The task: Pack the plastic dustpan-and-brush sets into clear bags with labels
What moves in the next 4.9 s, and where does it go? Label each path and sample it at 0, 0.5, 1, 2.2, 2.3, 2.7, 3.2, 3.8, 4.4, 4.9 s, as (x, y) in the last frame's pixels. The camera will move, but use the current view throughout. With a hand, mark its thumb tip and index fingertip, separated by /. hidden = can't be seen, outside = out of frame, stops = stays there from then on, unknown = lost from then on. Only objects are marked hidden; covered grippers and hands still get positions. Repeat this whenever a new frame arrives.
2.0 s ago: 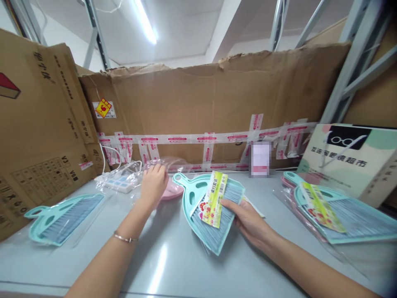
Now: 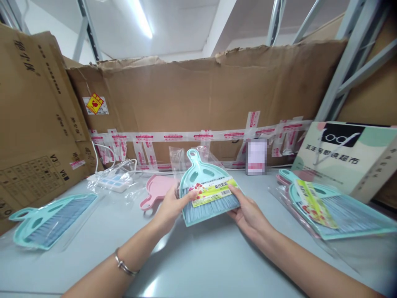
teal dustpan-and-brush set with label: (207, 190) (209, 193) (207, 194) (207, 183) (205, 183) (204, 184) (210, 176) (200, 173) (207, 170) (211, 172)
clear plastic bag: (189, 168) (188, 173) (199, 172) (206, 189) (205, 189) (204, 190) (207, 186) (200, 178) (205, 174) (210, 175)
left hand: (197, 190)/(192, 180) (197, 208)/(199, 197) (197, 211)/(198, 194) (193, 189)/(185, 183) (192, 190)/(184, 185) (191, 190)/(188, 184) (185, 194)/(187, 170) (184, 184)/(185, 183) (183, 186)/(178, 173) (186, 185)/(185, 173)
right hand: (226, 186)/(223, 187) (226, 186)/(225, 186) (222, 190)/(223, 188) (221, 193)/(223, 187) (219, 194)/(222, 187) (219, 194)/(223, 189) (225, 188)/(230, 190) (221, 199)/(230, 170) (220, 184)/(222, 181) (234, 179)/(229, 181)

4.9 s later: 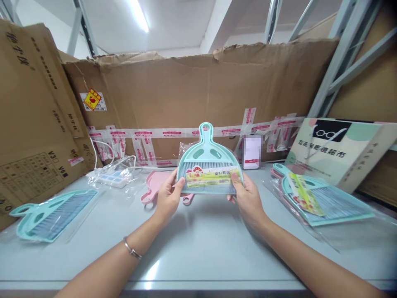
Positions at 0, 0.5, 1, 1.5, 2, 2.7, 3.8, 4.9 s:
teal dustpan-and-brush set with label: (209, 165) (269, 175) (310, 182) (314, 183) stops
clear plastic bag: (208, 168) (268, 178) (310, 185) (314, 186) stops
pink dustpan: (156, 183) (156, 183) (156, 183) (164, 182) (142, 174) (161, 193) (186, 195) (193, 198)
pink brush with white bristles: (189, 198) (189, 198) (189, 198) (189, 198) (194, 183) (200, 147) (186, 190) (192, 193)
left hand: (186, 178)/(184, 167) (168, 167)/(171, 163) (161, 162)/(162, 160) (152, 200)/(143, 198) (131, 156)/(128, 155) (154, 154)/(157, 151) (186, 172)/(188, 167) (189, 178)/(193, 173)

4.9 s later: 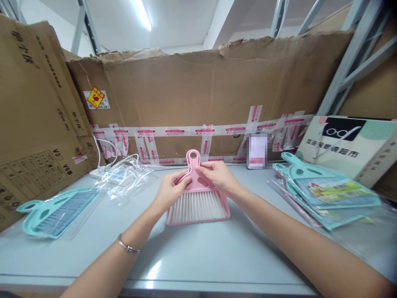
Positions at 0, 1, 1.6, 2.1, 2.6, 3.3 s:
pink dustpan: (197, 197) (195, 192) (177, 158) (178, 162) (189, 168) (199, 168)
pink brush with white bristles: (197, 192) (195, 188) (176, 154) (178, 159) (188, 163) (197, 162)
yellow-green label card: hidden hidden (203, 195) (218, 205) (192, 179) (204, 175)
left hand: (193, 177)/(197, 171) (193, 173)/(195, 168) (156, 153)/(162, 155) (160, 158)/(169, 163) (185, 171)/(185, 170) (181, 167)/(183, 166)
right hand: (192, 167)/(192, 172) (193, 162)/(194, 169) (212, 185)/(218, 180) (226, 192)/(230, 185) (201, 173)/(206, 171) (211, 176)/(212, 172)

